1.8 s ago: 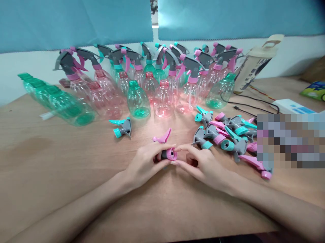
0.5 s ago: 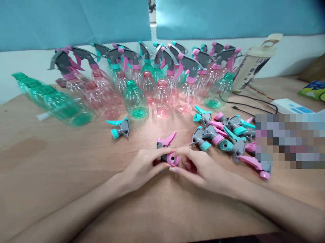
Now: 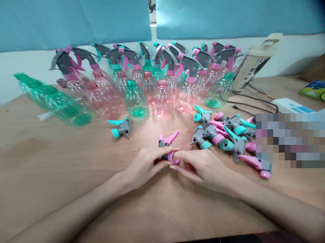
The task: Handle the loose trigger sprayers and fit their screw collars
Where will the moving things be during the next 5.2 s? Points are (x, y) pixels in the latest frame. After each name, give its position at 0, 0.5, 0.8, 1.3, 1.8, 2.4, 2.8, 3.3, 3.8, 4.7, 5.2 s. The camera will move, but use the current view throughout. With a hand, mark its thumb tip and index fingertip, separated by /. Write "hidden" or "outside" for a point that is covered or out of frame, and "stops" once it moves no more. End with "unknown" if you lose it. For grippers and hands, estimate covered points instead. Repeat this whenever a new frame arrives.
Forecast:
white ring gasket: hidden hidden hidden (178, 158) (172, 150) (174, 155) hidden hidden hidden (185, 150) (179, 155)
right hand: (176, 169)/(174, 166) (171, 164)/(172, 161) (174, 157)/(175, 160) (184, 149)/(179, 155) (179, 157)/(176, 149) (179, 160)/(180, 151) (176, 160)/(184, 156) (178, 163)/(185, 160) (179, 160)/(182, 155) (186, 152)/(192, 148) (187, 153)/(194, 152)

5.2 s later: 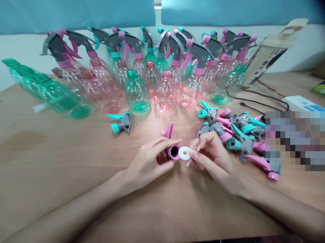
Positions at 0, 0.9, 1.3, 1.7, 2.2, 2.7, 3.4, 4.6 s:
pink and grey trigger sprayer: (170, 147) (173, 152) (172, 153) (173, 154) (173, 154) (172, 152) (172, 146) (216, 122)
white ring gasket: (184, 153) (179, 157) (180, 159) (179, 160) (180, 159) (180, 157) (178, 151) (212, 121)
left hand: (174, 159)/(181, 144) (177, 165)/(184, 151) (179, 166)/(185, 152) (178, 167)/(185, 153) (179, 167)/(186, 153) (178, 165)/(183, 150) (178, 161)/(181, 145) (199, 129)/(222, 121)
right hand: (193, 152)/(200, 151) (191, 163)/(186, 157) (189, 165)/(185, 161) (188, 166)/(180, 157) (183, 165)/(180, 158) (186, 162)/(180, 157) (184, 157)/(182, 158) (197, 175)/(197, 177)

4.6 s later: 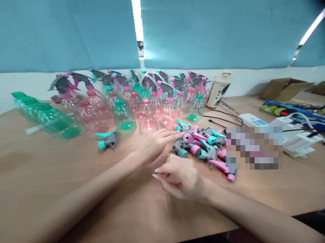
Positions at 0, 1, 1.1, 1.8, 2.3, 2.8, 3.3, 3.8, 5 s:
teal and grey trigger sprayer: (108, 140) (112, 160) (116, 164) (139, 155) (138, 160) (141, 161) (138, 162) (139, 162) (142, 162)
white ring gasket: hidden (118, 157) (123, 161) (145, 158) (144, 163) (146, 164) (145, 164) (146, 165) (149, 167)
left hand: (171, 143)/(185, 135) (120, 162)/(120, 153) (125, 166)/(127, 156) (144, 167)/(148, 153) (146, 168)/(148, 155) (146, 170)/(150, 159) (147, 169)/(146, 162) (145, 169)/(144, 165) (146, 171)/(151, 162)
right hand: (160, 176)/(157, 176) (152, 171)/(152, 157) (148, 178)/(149, 151) (144, 203)/(141, 166) (146, 194)/(142, 159) (151, 179)/(149, 159) (149, 183)/(145, 164) (150, 184)/(146, 165) (150, 178)/(147, 165)

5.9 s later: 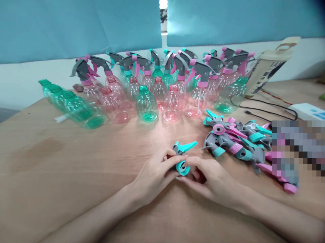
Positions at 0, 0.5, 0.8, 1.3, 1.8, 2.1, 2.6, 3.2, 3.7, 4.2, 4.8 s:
teal and grey trigger sprayer: (181, 160) (181, 160) (181, 160) (177, 157) (174, 155) (171, 151) (170, 150) (173, 155) (177, 157) stops
white ring gasket: (183, 167) (184, 167) (184, 167) (185, 167) (185, 160) (186, 155) (187, 155) (188, 157) (184, 162) stops
left hand: (181, 171)/(188, 163) (181, 170)/(189, 161) (180, 168)/(189, 161) (181, 168)/(186, 158) (178, 167)/(182, 154) (171, 161)/(175, 149) (171, 160)/(174, 149) (176, 165)/(179, 153) (182, 169)/(184, 155) stops
right hand: (185, 178)/(181, 172) (184, 178)/(188, 181) (182, 178)/(190, 182) (183, 174)/(185, 171) (189, 162)/(189, 162) (190, 158)/(188, 150) (191, 157)/(188, 162) (194, 159)/(190, 160) (190, 163)/(188, 164) (193, 164)/(188, 162) (191, 168)/(183, 162)

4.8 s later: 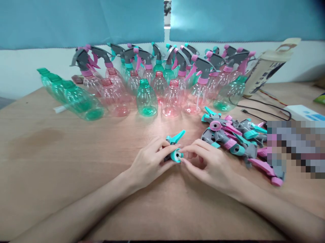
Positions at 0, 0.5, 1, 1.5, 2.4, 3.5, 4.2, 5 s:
pink and grey trigger sprayer: (219, 126) (219, 126) (219, 126) (219, 126) (219, 126) (219, 126) (203, 130) (181, 137)
teal and grey trigger sprayer: (174, 151) (174, 150) (173, 152) (174, 153) (179, 153) (253, 142) (242, 134) (243, 140)
white ring gasket: (215, 125) (215, 125) (215, 125) (215, 125) (215, 125) hidden hidden (184, 139)
left hand: (177, 160)/(180, 148) (179, 160)/(180, 149) (179, 161)/(181, 152) (181, 166)/(184, 155) (179, 165)/(186, 152) (237, 135)/(253, 119) (214, 120)/(223, 120) (192, 146)/(178, 140)
right hand: (186, 160)/(179, 154) (186, 161)/(182, 159) (182, 159)/(178, 156) (186, 161)/(183, 161) (196, 152)/(194, 149) (316, 189)/(308, 182) (224, 144)/(227, 120) (226, 139)/(226, 122)

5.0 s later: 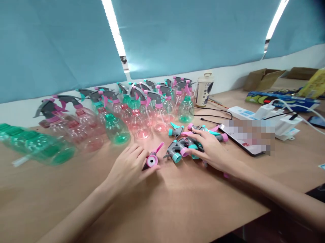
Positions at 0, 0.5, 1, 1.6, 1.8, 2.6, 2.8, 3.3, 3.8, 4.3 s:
pink and grey trigger sprayer: (151, 159) (150, 169) (144, 169) (151, 161) (147, 163) (141, 171) (138, 173) (138, 175) (139, 176) (141, 176)
teal and grey trigger sprayer: (196, 148) (199, 160) stops
white ring gasket: (152, 161) (150, 171) (144, 171) hidden hidden (143, 175) (142, 176) (141, 178) (143, 179) (144, 179)
left hand: (159, 166)/(147, 163) (154, 172)/(149, 167) (151, 167)/(142, 169) (159, 169)/(155, 161) (151, 171)/(152, 164) (140, 184)/(141, 171) (142, 184)/(141, 171) (139, 184)/(139, 175) (140, 184)/(142, 173) (142, 185)/(145, 170)
right hand: (187, 150)/(186, 136) (162, 139)/(165, 135) (191, 131)/(190, 127) (172, 143)/(171, 127) (171, 144)/(170, 137) (158, 162)/(155, 159) (141, 176)/(141, 179) (144, 188)/(138, 179) (143, 193)/(140, 178) (139, 208)/(136, 177)

